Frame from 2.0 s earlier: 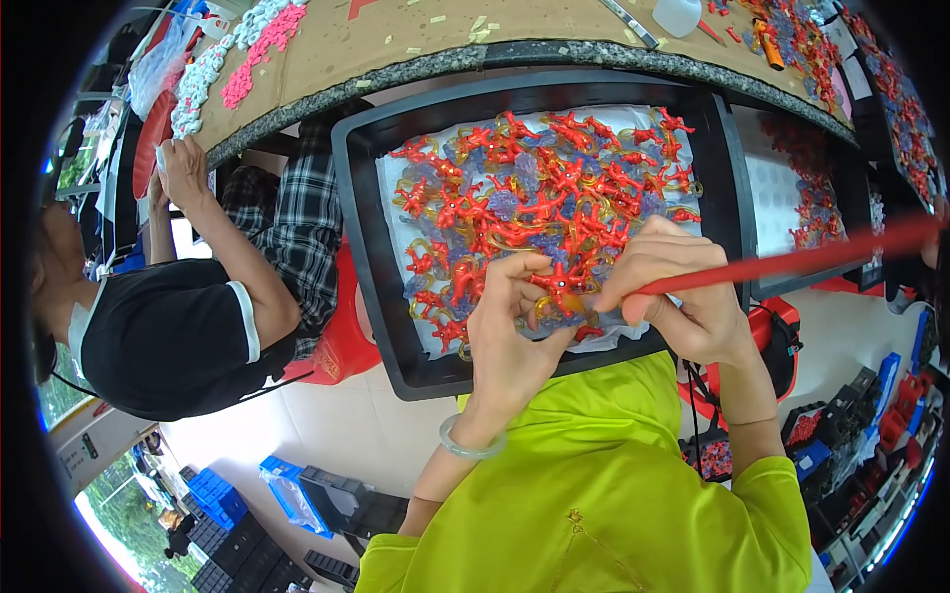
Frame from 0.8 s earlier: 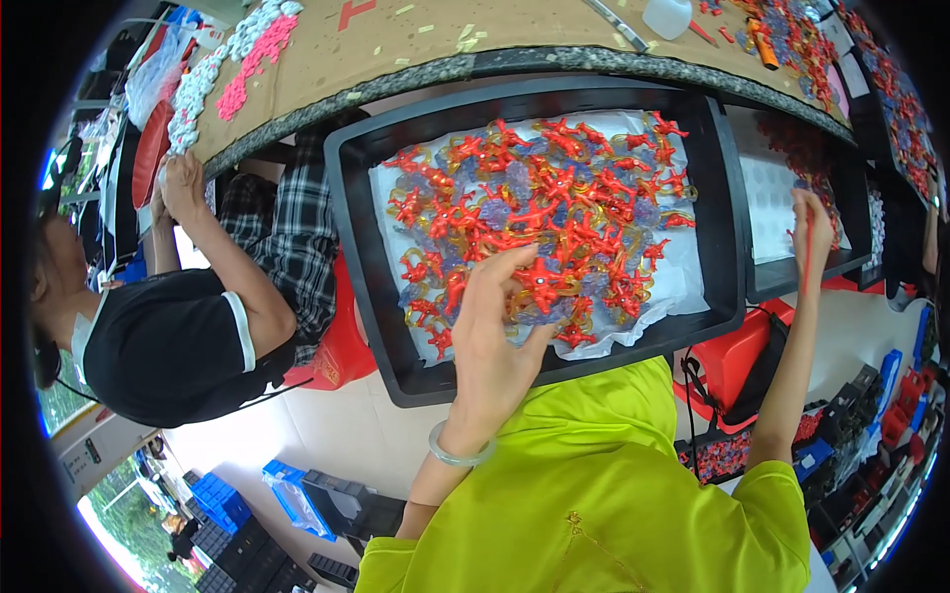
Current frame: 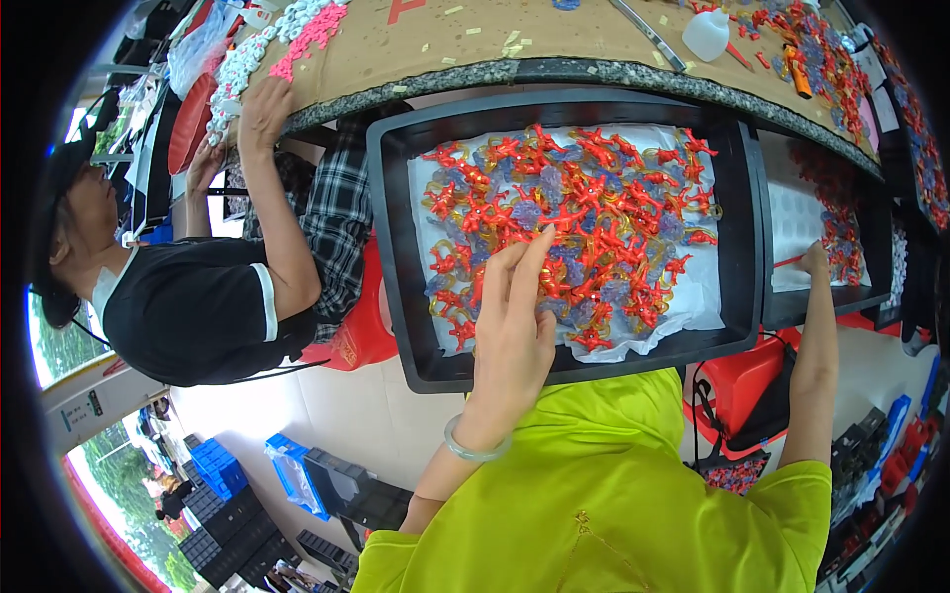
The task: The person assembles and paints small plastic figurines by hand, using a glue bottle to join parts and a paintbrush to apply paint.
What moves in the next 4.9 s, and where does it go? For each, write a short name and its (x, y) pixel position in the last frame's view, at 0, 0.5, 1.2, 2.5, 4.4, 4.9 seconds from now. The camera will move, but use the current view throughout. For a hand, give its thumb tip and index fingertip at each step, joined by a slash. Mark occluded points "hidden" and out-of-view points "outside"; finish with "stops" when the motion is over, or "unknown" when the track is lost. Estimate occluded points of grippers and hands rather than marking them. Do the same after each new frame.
red-handled paintbrush: (790, 261) (802, 282) (841, 374) (719, 295) (719, 315) (674, 305)
left hand: (540, 318)/(544, 236) (560, 294)/(516, 228) (648, 345)/(630, 247) (571, 327)/(552, 254) (579, 328)/(531, 240) (578, 323)/(543, 249)
right hand: (798, 258)/(815, 245) (676, 98)/(682, 82) (781, 298)/(799, 260) (601, 292)/(594, 280) (598, 313)/(598, 307) (592, 268)/(631, 261)

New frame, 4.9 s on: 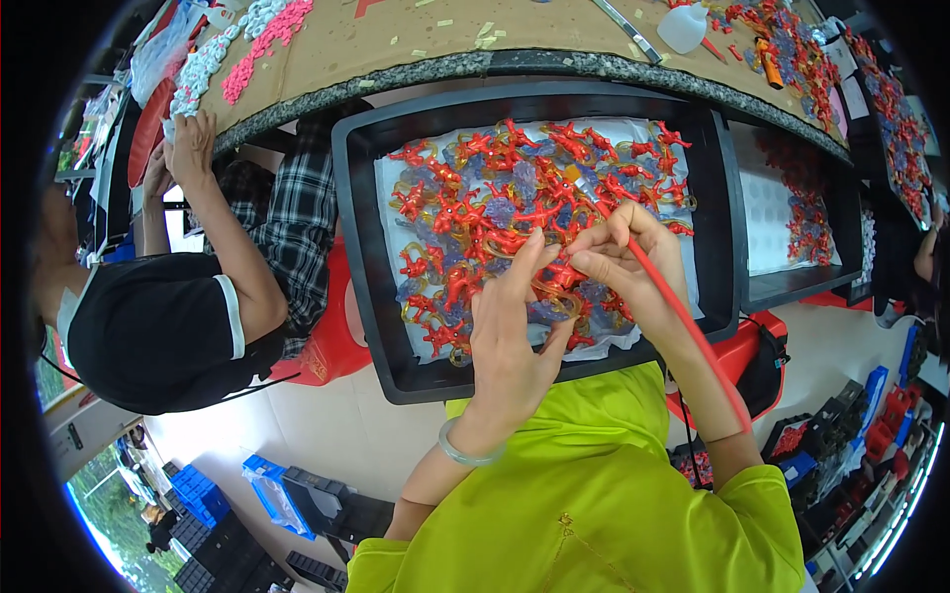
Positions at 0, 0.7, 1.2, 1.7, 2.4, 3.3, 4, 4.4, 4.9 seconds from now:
red-handled paintbrush: (663, 289) (665, 289) (743, 289) (886, 120) (869, 76) (801, 233) (749, 217) (808, 221) (669, 364)
red figurine with amber and purple base: (557, 288) (561, 293) (638, 241) (883, 77) (865, 49) hidden hidden hidden hidden
red figurine with amber and purple base: hidden hidden hidden hidden hidden hidden hidden (797, 216) (629, 314)
left hand: (563, 315)/(531, 238) (560, 310)/(531, 264) (567, 307)/(516, 237) (538, 253)/(523, 214) (510, 230)/(508, 208) (500, 247)/(502, 229) (539, 243)/(535, 227) (521, 254)/(517, 227) (617, 321)/(603, 245)
right hand: (578, 257)/(617, 248) (578, 275)/(623, 261) (672, 236)/(721, 244) unknown

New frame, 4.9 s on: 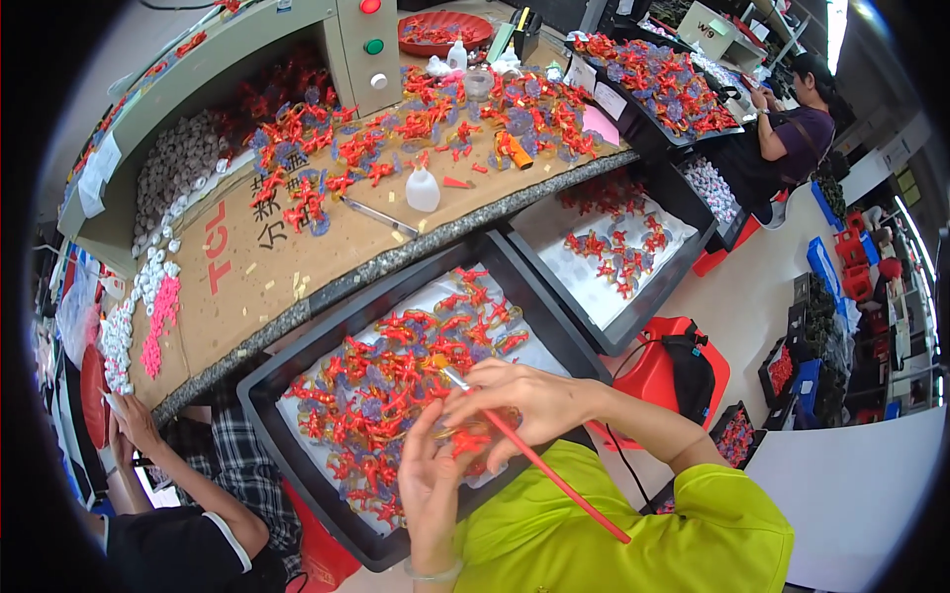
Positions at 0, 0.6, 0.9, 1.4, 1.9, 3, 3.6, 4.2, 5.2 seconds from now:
red-handled paintbrush: (527, 452) (519, 381) (525, 414) (513, 395) (504, 426) (521, 382) (544, 367) (515, 398) (492, 399)
red figurine with amber and purple base: (472, 439) (422, 459) (426, 457) (424, 459) (423, 444) (428, 448) (436, 451) (437, 451) (430, 444)
left hand: (454, 452)/(435, 402) (435, 465)/(395, 427) (445, 460)/(398, 424) (447, 461)/(395, 422) (433, 452)/(427, 422) (456, 459)/(429, 434) (465, 465)/(432, 440) (451, 462)/(417, 437) (438, 465)/(422, 425)
right hand: (492, 465)/(455, 417) (494, 393)/(459, 379) (459, 463)/(450, 448) (451, 441)/(449, 437) (444, 438)/(435, 431) (454, 426)/(447, 428) (450, 407)/(446, 408) (442, 443)/(446, 426) (444, 430)/(455, 413)

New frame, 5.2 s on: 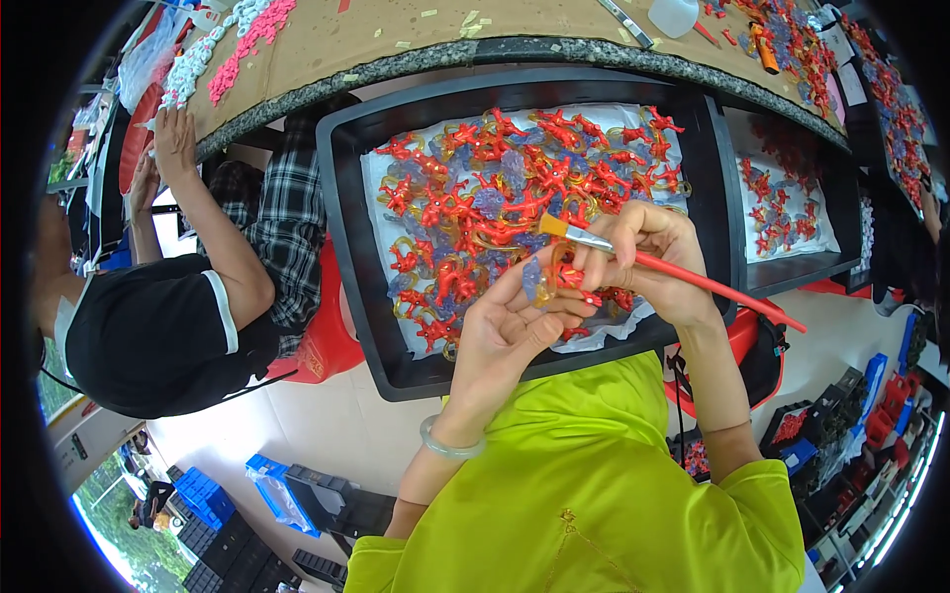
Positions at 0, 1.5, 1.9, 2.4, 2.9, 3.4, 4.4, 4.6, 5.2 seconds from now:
red-handled paintbrush: (675, 271) (855, 194) hidden hidden (727, 236) (732, 241) (662, 263) (653, 266) (652, 266)
red figurine with amber and purple base: (561, 280) (533, 274) (531, 225) (523, 205) (536, 247) (543, 264) (556, 280) (552, 287) (553, 288)
left hand: (560, 312)/(552, 251) (545, 310)/(511, 249) (545, 262)/(511, 215) (541, 241)/(502, 191) (559, 281)/(526, 221) (565, 300)/(536, 241) (533, 274)/(541, 253) (515, 267)/(538, 273) (520, 270)/(541, 278)
right hand: (594, 274)/(621, 261) (740, 189)/(731, 173) outside outside (638, 247)/(627, 234) (623, 265)/(620, 255) (579, 255)/(584, 246) (572, 259)/(577, 252) (573, 258)/(581, 253)

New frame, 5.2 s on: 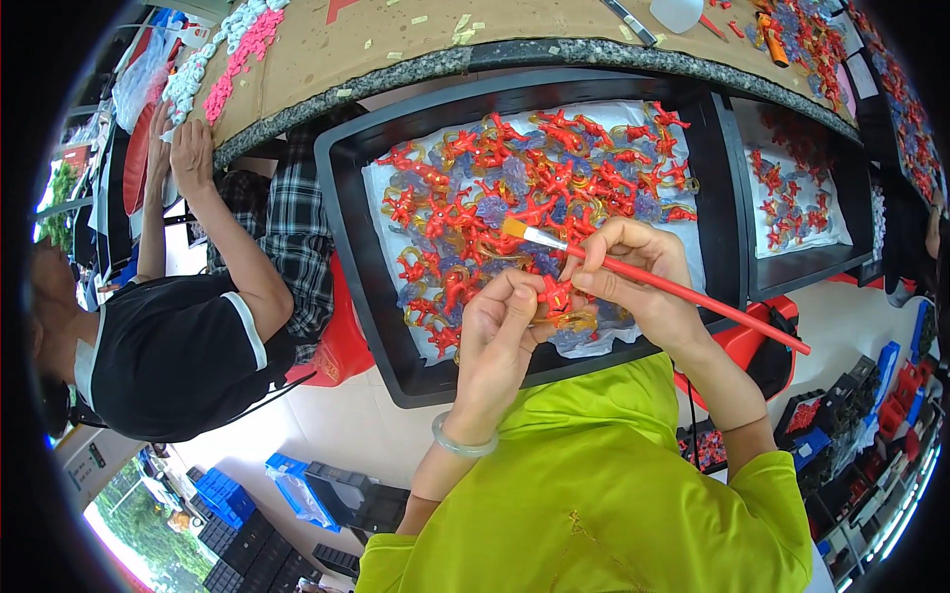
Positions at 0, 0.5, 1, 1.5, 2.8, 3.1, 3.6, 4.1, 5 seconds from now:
red-handled paintbrush: (656, 282) (671, 288) (673, 278) (659, 283) (757, 306) (776, 296) (791, 224) (783, 198) (724, 293)
red figurine with amber and purple base: (558, 304) (559, 282) (562, 290) (557, 286) (549, 278) (560, 279) hidden hidden hidden
red figurine with amber and purple base: hidden hidden hidden hidden hidden hidden hidden (785, 181) (534, 281)
left hand: (524, 285)/(546, 291) (565, 303)/(541, 249) (571, 310)/(545, 255) (569, 307)/(535, 250) (558, 315)/(534, 261) (559, 317)/(538, 267) (493, 294)/(474, 245) (499, 291)/(493, 258) (557, 314)/(504, 253)
right hand: (577, 275)/(585, 269) (572, 273)/(583, 253) (571, 264)/(585, 258) (578, 275)/(592, 261) (636, 271)/(642, 256) (696, 236)/(690, 225) (794, 192)/(802, 191) (775, 174)/(786, 176) (653, 294)/(627, 274)

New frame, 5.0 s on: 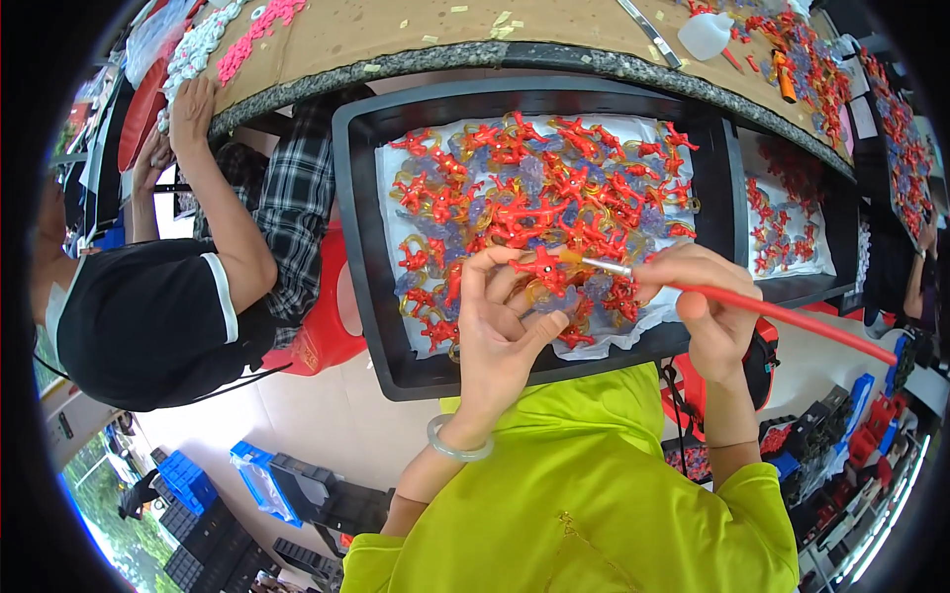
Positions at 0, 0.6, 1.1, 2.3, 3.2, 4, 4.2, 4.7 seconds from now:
red-handled paintbrush: (735, 298) (738, 332) (750, 306) (740, 313) (666, 278) (737, 316) (737, 301) (795, 284)
red figurine with amber and purple base: (546, 277) (552, 274) (551, 276) (549, 296) (565, 285) (545, 276) (551, 279) (522, 274)
left hand: (567, 312)/(518, 247) (571, 315)/(527, 250) (571, 318)/(530, 249) (552, 323)/(539, 248) (554, 303)/(541, 250) (533, 291)/(512, 245) (540, 297)/(515, 252) (513, 299)/(494, 260)
right hand: (670, 295)/(644, 275) (621, 326)/(624, 299) (628, 303)/(628, 284) (634, 316)/(627, 300) (584, 275)/(636, 264) (632, 318)/(635, 292) (620, 326)/(619, 297) (738, 256)/(726, 237)

